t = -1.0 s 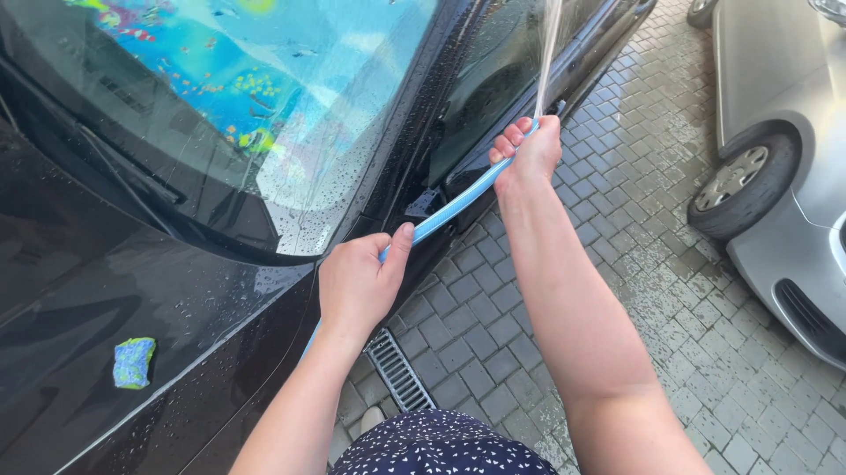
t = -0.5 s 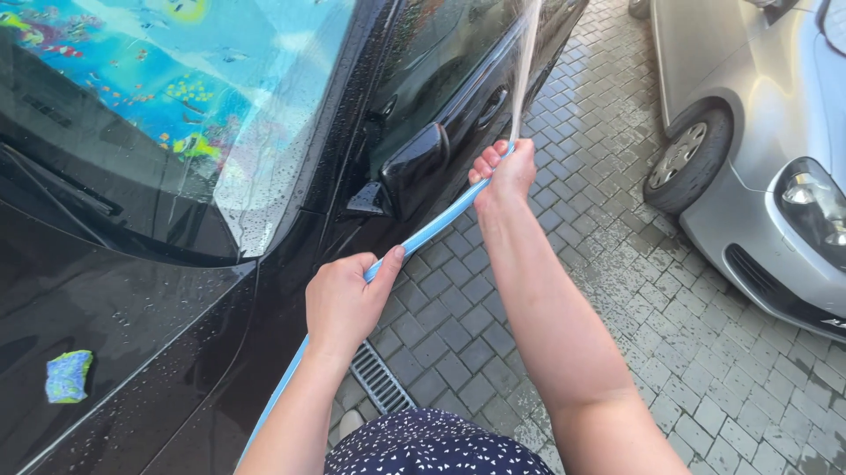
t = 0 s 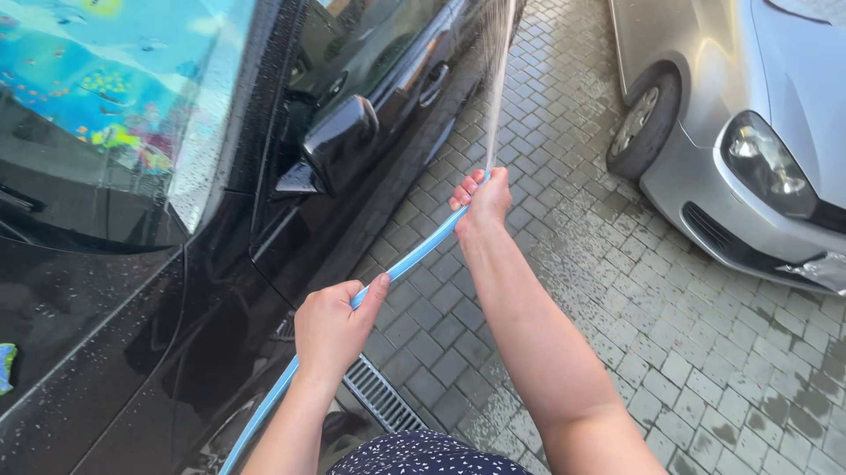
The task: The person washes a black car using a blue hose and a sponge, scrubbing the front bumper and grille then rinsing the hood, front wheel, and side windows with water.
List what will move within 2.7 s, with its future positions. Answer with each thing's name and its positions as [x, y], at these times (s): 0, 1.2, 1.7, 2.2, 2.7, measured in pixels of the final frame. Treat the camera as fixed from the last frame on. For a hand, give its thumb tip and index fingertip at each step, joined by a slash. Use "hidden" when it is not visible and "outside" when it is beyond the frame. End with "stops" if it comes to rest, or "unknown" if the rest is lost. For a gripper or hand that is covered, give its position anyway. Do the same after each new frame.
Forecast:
light blue garden hose: [420, 252] [424, 290] [475, 333] [479, 348] [489, 338]
left hand: [383, 277]/[359, 327] [393, 313]/[358, 352] [455, 346]/[422, 374] [465, 361]/[430, 387] [475, 356]/[441, 375]
right hand: [488, 171]/[481, 178] [485, 222]/[477, 228] [519, 257]/[515, 267] [533, 283]/[526, 292] [542, 274]/[533, 279]

